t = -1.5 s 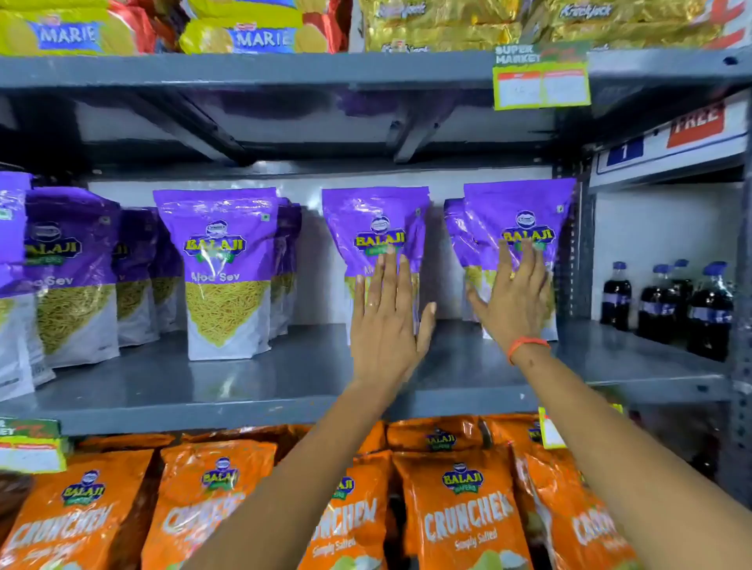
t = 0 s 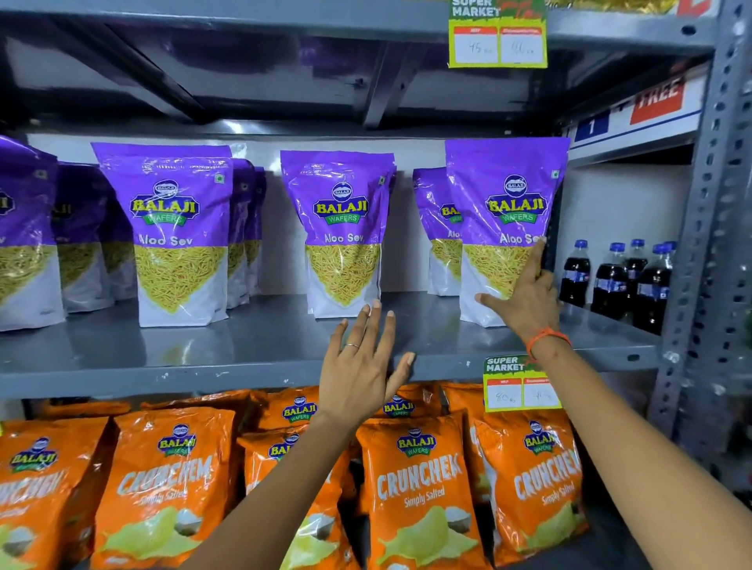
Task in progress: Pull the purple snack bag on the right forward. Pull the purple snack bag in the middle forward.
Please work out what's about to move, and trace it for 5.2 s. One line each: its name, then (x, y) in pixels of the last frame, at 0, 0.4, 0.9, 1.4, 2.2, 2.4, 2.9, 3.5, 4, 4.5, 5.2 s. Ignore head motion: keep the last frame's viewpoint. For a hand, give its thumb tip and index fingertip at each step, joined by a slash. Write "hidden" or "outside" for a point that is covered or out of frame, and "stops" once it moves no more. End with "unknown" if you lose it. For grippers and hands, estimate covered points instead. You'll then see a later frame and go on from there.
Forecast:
purple Balaji Aloo Sev bag: (503, 229) (526, 230) (547, 229) stops
left hand: (405, 350)/(381, 313) (406, 349)/(381, 314) (405, 351)/(381, 316) (396, 346)/(369, 314) (236, 346)/(219, 315) (235, 348)/(219, 317) (239, 353)/(222, 324) (235, 351)/(221, 319) stops
right hand: (475, 297)/(544, 241) (493, 302)/(573, 246) (508, 309)/(601, 250) (484, 295)/(529, 259) (297, 287)/(371, 248) (301, 290)/(373, 251) (305, 291)/(374, 248) (305, 306)/(396, 250) (303, 315)/(406, 251) (296, 311)/(401, 253) (305, 309)/(397, 258)

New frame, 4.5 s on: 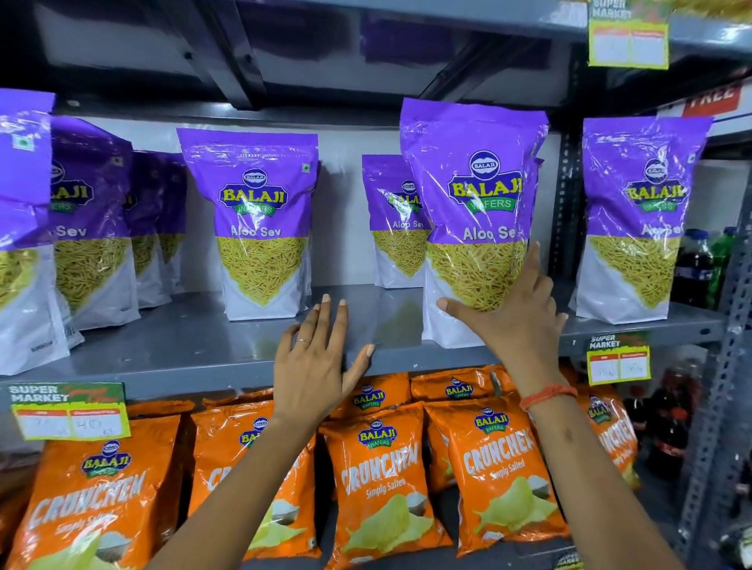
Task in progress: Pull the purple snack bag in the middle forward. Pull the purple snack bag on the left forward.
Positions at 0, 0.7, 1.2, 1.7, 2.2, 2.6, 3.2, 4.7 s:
purple Balaji Aloo Sev bag: (475, 223) (464, 224) (466, 223) (459, 224) stops
left hand: (364, 340)/(333, 305) (365, 338)/(333, 306) (364, 337)/(332, 306) (261, 338)/(228, 310) (176, 349)/(149, 326) (171, 351)/(153, 330) (171, 352)/(156, 339) (176, 357)/(153, 354)
right hand: (438, 298)/(539, 241) (432, 297)/(522, 246) (430, 290)/(513, 251) (305, 287)/(351, 248) (196, 276)/(281, 226) (210, 286)/(291, 234) (194, 297)/(298, 243) (177, 307)/(290, 253)

